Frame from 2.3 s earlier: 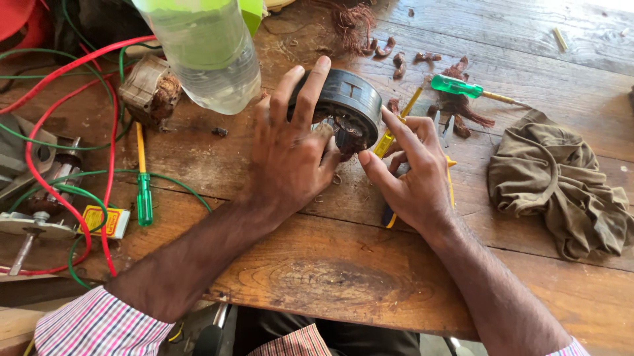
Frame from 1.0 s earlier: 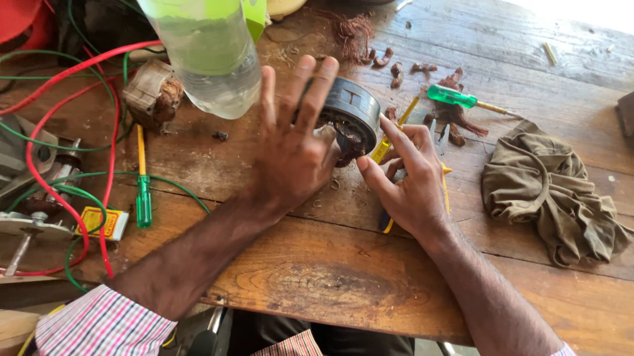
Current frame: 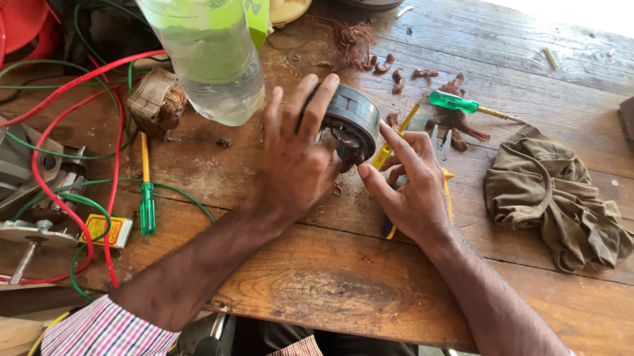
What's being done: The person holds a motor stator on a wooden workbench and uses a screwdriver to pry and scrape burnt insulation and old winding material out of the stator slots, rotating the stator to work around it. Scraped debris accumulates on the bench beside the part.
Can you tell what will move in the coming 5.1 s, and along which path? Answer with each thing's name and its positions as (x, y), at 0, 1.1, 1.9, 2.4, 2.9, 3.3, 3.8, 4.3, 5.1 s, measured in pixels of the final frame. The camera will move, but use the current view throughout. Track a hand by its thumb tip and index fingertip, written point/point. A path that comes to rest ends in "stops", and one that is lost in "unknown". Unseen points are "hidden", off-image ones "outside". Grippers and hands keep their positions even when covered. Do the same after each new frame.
left hand: (344, 158)/(335, 140) (348, 154)/(347, 135) (335, 152)/(330, 140) (339, 147)/(340, 131) (326, 137)/(328, 125) (332, 156)/(319, 143) (308, 145)/(283, 148) (338, 169)/(325, 147) (328, 171)/(314, 163)

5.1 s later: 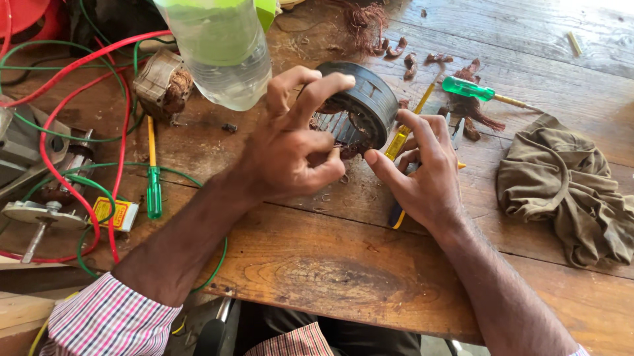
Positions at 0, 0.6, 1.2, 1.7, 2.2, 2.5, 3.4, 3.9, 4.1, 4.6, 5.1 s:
dark round motor stator: (353, 109) (348, 104) (342, 86) (342, 89) (339, 87) (338, 84) (338, 83) (337, 83) (337, 83) (346, 85) (345, 86)
yellow tester screwdriver: (408, 123) (407, 131) (384, 139) (364, 155) (347, 150) (346, 143) (358, 142) (355, 141) (359, 144) (362, 138) (366, 138)
left hand: (334, 156)/(320, 148) (348, 131)/(338, 93) (338, 136)/(328, 48) (326, 139)/(319, 41) (321, 135)/(324, 45) (321, 132)/(323, 45) (323, 125)/(323, 44) (324, 110)/(318, 47) (329, 116)/(327, 64) (329, 114)/(318, 111) (331, 105)/(332, 95)
right hand: (369, 154)/(399, 111) (373, 158)/(392, 127) (373, 170)/(367, 144) (363, 168)/(365, 147) (345, 157)/(346, 139) (348, 155)/(347, 134) (356, 148)/(356, 130) (352, 150)/(352, 129) (351, 148)/(350, 129) (357, 143)/(355, 123) (362, 143)/(359, 126)

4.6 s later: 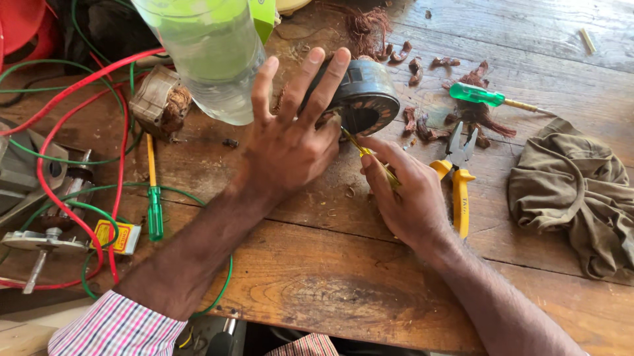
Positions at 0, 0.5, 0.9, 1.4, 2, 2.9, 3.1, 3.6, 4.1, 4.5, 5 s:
dark round motor stator: (352, 99) (350, 101) (356, 102) (343, 104) (339, 109) (342, 102) (341, 103) (335, 110) (336, 107) (345, 112) (343, 113)
yellow tester screwdriver: (371, 156) (374, 155) (366, 158) (365, 157) (372, 157) (375, 155) (372, 158) (374, 156) (373, 169) (367, 176) (360, 179)
left hand: (335, 129)/(323, 126) (336, 120)/(337, 110) (352, 146)/(340, 87) (317, 93)/(320, 81) (326, 116)/(329, 119) (301, 89)/(325, 102) (299, 97)/(315, 101) (301, 107)/(312, 98) (348, 130)/(314, 68) (318, 133)/(332, 71) (327, 157)/(339, 84)
right hand: (365, 160)/(363, 139) (369, 159)/(366, 141) (363, 163)/(362, 144) (363, 164)/(362, 144) (370, 160)/(365, 141) (372, 158)/(369, 141) (372, 161)/(368, 142) (373, 160)/(368, 141) (362, 171)/(362, 150) (359, 178)/(362, 158) (355, 185)/(357, 170)

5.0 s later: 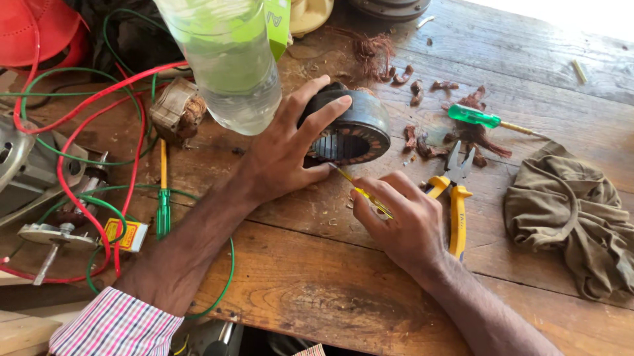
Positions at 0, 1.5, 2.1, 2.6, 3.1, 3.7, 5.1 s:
yellow tester screwdriver: (361, 191) (357, 181) (374, 177) (370, 183) (367, 181) (357, 192) (355, 234)
left hand: (330, 169)/(344, 101) (325, 165)/(348, 102) (326, 164)/(347, 102) (328, 165)/(349, 104) (335, 145)/(346, 99) (331, 144)/(328, 87) (330, 143)/(320, 94)
right hand: (356, 197)/(358, 182) (355, 193)/(355, 174) (365, 181)/(369, 164) (361, 185)/(364, 168) (361, 183)/(363, 167) (360, 202)/(361, 190) (331, 160)/(338, 146)

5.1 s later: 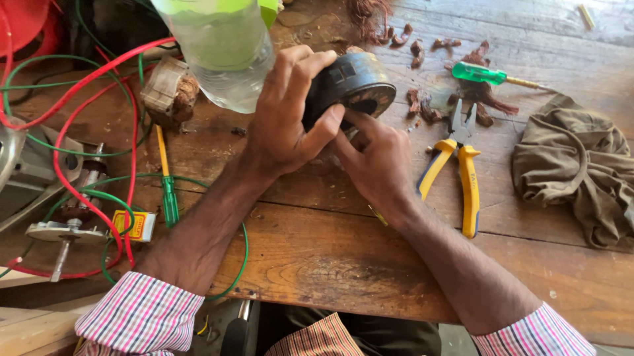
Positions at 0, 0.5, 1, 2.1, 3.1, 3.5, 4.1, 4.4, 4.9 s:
yellow tester screwdriver: (369, 204) (369, 204) (369, 204) (369, 204) (369, 204) (369, 204) (369, 204) (369, 204) (372, 163)
left hand: (336, 110)/(322, 58) (337, 112)/(323, 58) (337, 111)/(323, 58) (331, 100)/(310, 47) (329, 100)/(302, 30) (332, 101)/(309, 34) (332, 99)/(312, 32) (332, 98)/(307, 26) (334, 109)/(340, 58)
right hand: (336, 128)/(342, 114) (341, 120)/(347, 113) (338, 116)/(344, 109) (340, 131)/(337, 118) (341, 122)/(344, 108) (342, 126)/(341, 114) (341, 118)/(346, 111) (342, 117)/(347, 116) (360, 173)/(360, 157)

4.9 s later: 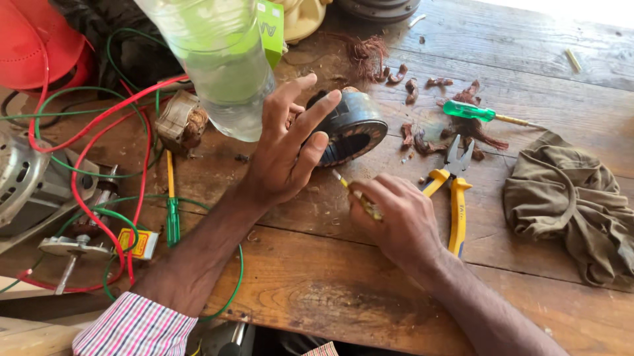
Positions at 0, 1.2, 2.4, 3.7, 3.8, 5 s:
yellow tester screwdriver: (359, 196) (357, 182) (356, 185) (368, 181) (367, 178) (325, 164)
left hand: (327, 143)/(333, 99) (336, 176)/(344, 109) (335, 176)/(345, 109) (329, 161)/(330, 104) (328, 158)/(315, 90) (323, 144)/(318, 95)
right hand: (352, 203)/(353, 187) (351, 184)/(351, 173) (353, 179)/(348, 171) (356, 178)/(360, 165) (354, 180)/(359, 167) (339, 155)/(340, 147)

